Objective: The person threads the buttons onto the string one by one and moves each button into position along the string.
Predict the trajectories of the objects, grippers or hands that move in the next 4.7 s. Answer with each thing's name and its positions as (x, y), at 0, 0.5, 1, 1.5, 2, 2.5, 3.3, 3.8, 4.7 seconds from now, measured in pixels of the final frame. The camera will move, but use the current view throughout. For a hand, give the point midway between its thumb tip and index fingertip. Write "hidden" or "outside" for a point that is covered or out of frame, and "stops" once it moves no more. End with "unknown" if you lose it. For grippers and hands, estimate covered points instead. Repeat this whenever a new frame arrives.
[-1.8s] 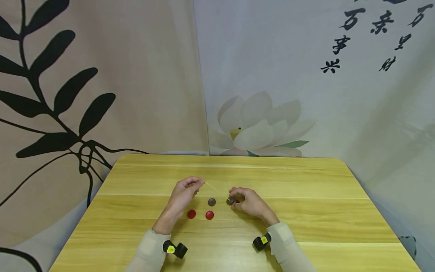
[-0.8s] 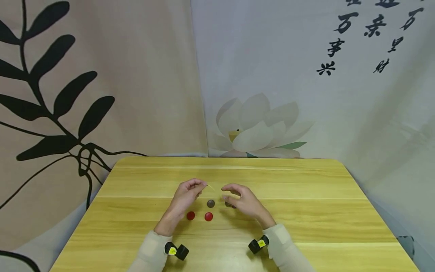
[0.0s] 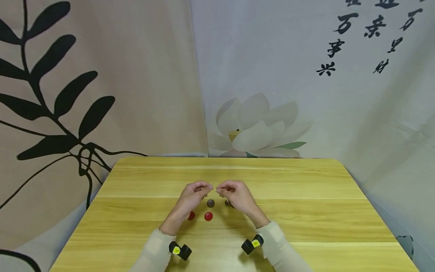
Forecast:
yellow string: (223, 193) (232, 198) (234, 203) (237, 204) (237, 204) (237, 205) (236, 205) (236, 205) (232, 200)
left hand: (208, 187) (206, 194) (206, 198) (207, 200) (207, 200) (206, 201) (205, 202) (204, 199) (206, 195)
right hand: (213, 190) (220, 188) (223, 189) (225, 190) (225, 191) (225, 191) (226, 190) (225, 188) (220, 188)

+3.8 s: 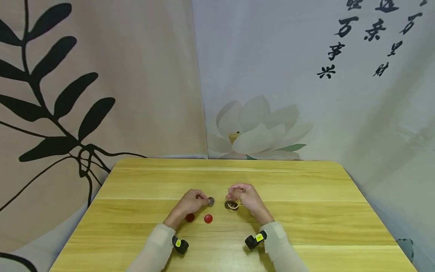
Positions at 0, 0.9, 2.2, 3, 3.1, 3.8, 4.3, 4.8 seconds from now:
yellow string: (236, 207) (232, 202) (230, 200) stops
dark brown button: (210, 202) (212, 197) (215, 191) stops
left hand: (204, 201) (206, 197) (209, 192) stops

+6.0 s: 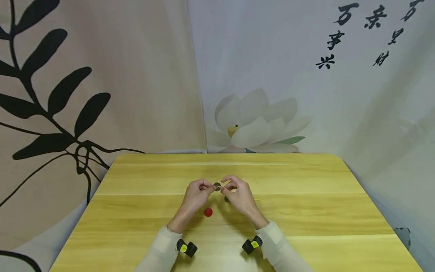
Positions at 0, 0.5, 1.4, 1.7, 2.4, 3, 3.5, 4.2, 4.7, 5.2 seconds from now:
yellow string: (227, 190) (225, 190) (226, 191) (225, 194) (227, 193) (226, 193) (223, 191) (221, 188) (219, 188) (217, 189)
left hand: (210, 188) (211, 188) (209, 184) (210, 185) (213, 189) (211, 189) (207, 186) (204, 184) (201, 184) (198, 184)

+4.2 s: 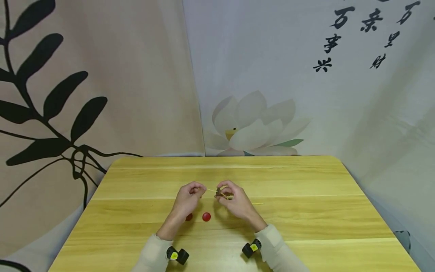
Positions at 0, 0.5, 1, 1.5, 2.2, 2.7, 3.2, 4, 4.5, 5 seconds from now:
dark brown button: (218, 193) (218, 193) (218, 194) (218, 196) (222, 201) (225, 200) (225, 200) (225, 201) stops
left hand: (201, 188) (199, 188) (195, 188) stops
right hand: (213, 193) (213, 194) (214, 195) (214, 197) (217, 202) (219, 201) (219, 200) (219, 201) (219, 201) (217, 197)

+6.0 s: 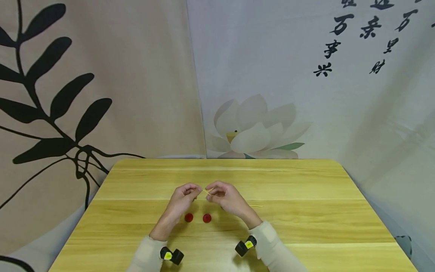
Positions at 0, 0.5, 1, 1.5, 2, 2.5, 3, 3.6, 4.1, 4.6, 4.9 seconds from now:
yellow string: (211, 194) (212, 193) (216, 195) (224, 199) (228, 202) (231, 205) stops
left hand: (197, 189) (198, 191) (198, 192) (190, 198) (186, 205) (186, 211) (186, 214) stops
right hand: (203, 193) (206, 193) (206, 193) (213, 189) (218, 189) (221, 192) stops

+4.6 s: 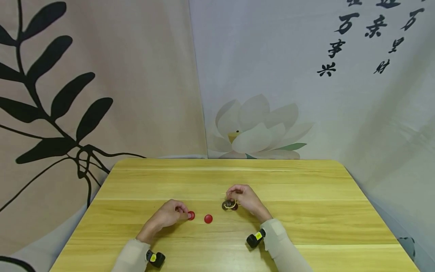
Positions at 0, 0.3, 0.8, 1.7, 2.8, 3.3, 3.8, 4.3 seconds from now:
yellow string: (234, 207) (234, 207) (234, 207) (232, 204) (228, 202) stops
red button: (191, 215) (191, 216) (191, 215) (191, 207) (204, 195) (207, 195) stops
left hand: (186, 215) (185, 215) (185, 214) (185, 207) (197, 195) (201, 196) stops
right hand: (224, 194) (224, 194) (224, 194) (223, 191) (216, 192) (215, 194) stops

